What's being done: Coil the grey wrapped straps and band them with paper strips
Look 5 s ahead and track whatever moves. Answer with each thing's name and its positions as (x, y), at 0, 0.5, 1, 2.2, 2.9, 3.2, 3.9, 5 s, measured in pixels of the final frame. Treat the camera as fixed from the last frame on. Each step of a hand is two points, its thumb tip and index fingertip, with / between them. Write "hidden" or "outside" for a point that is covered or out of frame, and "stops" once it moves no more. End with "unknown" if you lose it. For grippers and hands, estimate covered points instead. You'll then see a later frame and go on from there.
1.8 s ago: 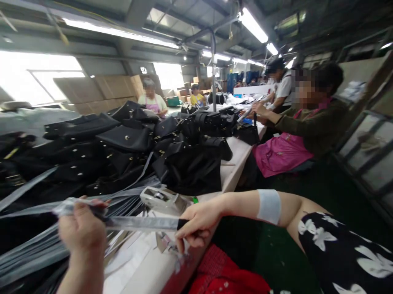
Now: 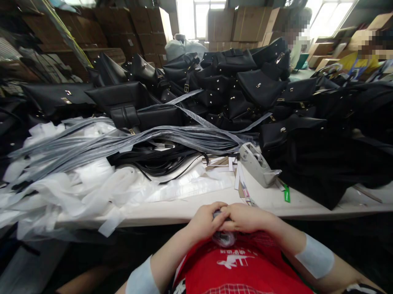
grey plastic-wrapped strap: (223, 233) (212, 243) (209, 242) (217, 236) (214, 237) (213, 234) (212, 242) (215, 238)
tape roll covered with scraps: (252, 204) (252, 204) (252, 204) (261, 149) (257, 144) (258, 145) (249, 147) (249, 147)
left hand: (225, 211)/(228, 206) (212, 223)/(216, 229) (206, 224)/(212, 227) (214, 222)/(217, 224) (211, 220)/(215, 223) (211, 220)/(214, 222) (211, 224)/(215, 226) (216, 220)/(220, 223)
right hand: (221, 228)/(217, 227) (211, 244)/(216, 240) (239, 190)/(242, 193) (266, 145)/(263, 145) (264, 133)/(258, 135) (267, 131)/(262, 132) (241, 187)/(241, 183) (265, 203)/(258, 199)

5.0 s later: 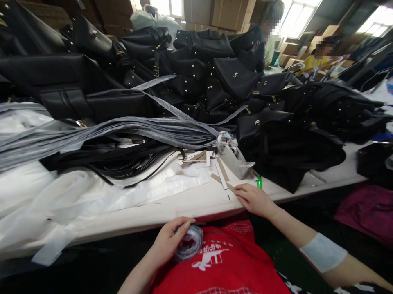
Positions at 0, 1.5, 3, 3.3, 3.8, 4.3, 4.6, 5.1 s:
white and brown paper strip: hidden (205, 222) (206, 193) (205, 193) (206, 193) (206, 190) stops
right hand: (240, 196)/(234, 193) (213, 216)/(221, 221) (212, 195)/(212, 195) (213, 195)/(212, 195) (213, 194)/(212, 195) (213, 191)/(214, 193) (213, 186)/(214, 183) (215, 188)/(213, 187)

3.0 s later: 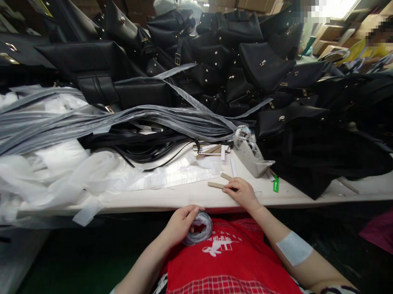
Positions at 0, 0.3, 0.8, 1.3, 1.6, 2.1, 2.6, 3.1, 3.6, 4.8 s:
grey plastic-wrapped strap: (198, 228) (198, 227) (198, 227) (199, 228) (198, 228) (199, 231) (200, 231) (196, 234) (198, 230) (208, 230)
white and brown paper strip: (219, 186) (218, 186) (219, 186) (219, 183) (219, 180) (220, 181) (217, 183) (201, 230) (205, 220) (210, 212)
left hand: (200, 208)/(204, 212) (198, 207)/(201, 212) (198, 208)/(201, 212) (199, 209)/(203, 213) (199, 210)/(202, 213) (200, 211)/(203, 214) (201, 211)/(204, 214) (202, 211)/(206, 217) (199, 212)/(205, 214) (209, 212)/(206, 221)
right hand: (224, 188)/(225, 189) (225, 188)/(224, 189) (226, 187)/(224, 188) (226, 185)/(226, 186) (226, 180)/(227, 177) (228, 182)/(225, 181) (227, 187)/(224, 187) (204, 233)/(208, 235) (205, 226)/(207, 224) (207, 206)/(207, 212)

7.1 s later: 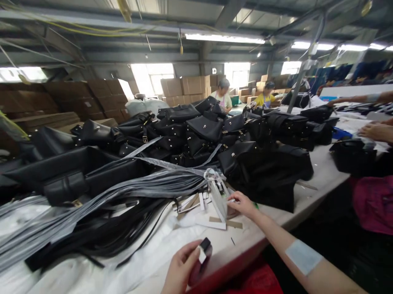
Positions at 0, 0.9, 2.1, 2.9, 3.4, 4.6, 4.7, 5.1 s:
grey plastic-wrapped strap: (201, 257) (204, 243) (199, 237) (207, 232) (262, 178) stops
grey plastic-wrapped strap: hidden hidden hidden hidden hidden (181, 205) (199, 241) (222, 253)
white and brown paper strip: (201, 256) (201, 245) (194, 242) (207, 233) hidden hidden hidden hidden
left hand: (201, 250)/(205, 247) (199, 239)/(200, 233) (193, 240)/(193, 230) unknown
right hand: (229, 204)/(230, 203) (233, 213)/(237, 215) (197, 246)/(199, 249) (206, 247)/(207, 238) (272, 164)/(272, 163) (233, 231)/(229, 233) (222, 223)/(207, 224) unknown

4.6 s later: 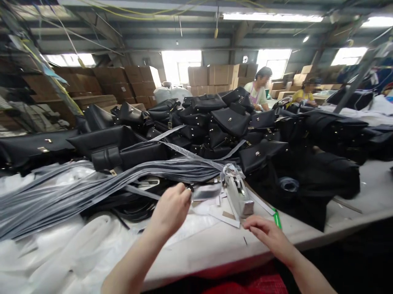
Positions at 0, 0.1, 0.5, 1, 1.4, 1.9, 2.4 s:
grey plastic-wrapped strap: (200, 193) (215, 231) (236, 249) outside outside (242, 274) (242, 277)
left hand: (187, 198)/(187, 203) (202, 231)/(207, 236) (182, 225)/(195, 216) (177, 221)/(175, 221) outside (221, 286)/(209, 271) (219, 276)/(217, 257)
right hand: (251, 232)/(245, 232) (242, 221)/(224, 218) unknown

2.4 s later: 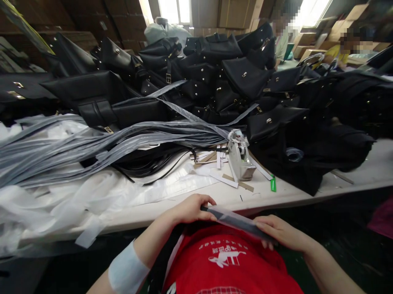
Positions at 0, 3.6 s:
grey plastic-wrapped strap: (236, 222) (222, 151)
left hand: (217, 221)/(215, 208) (203, 148)/(225, 156)
right hand: (255, 224)/(255, 237) (247, 208)/(237, 185)

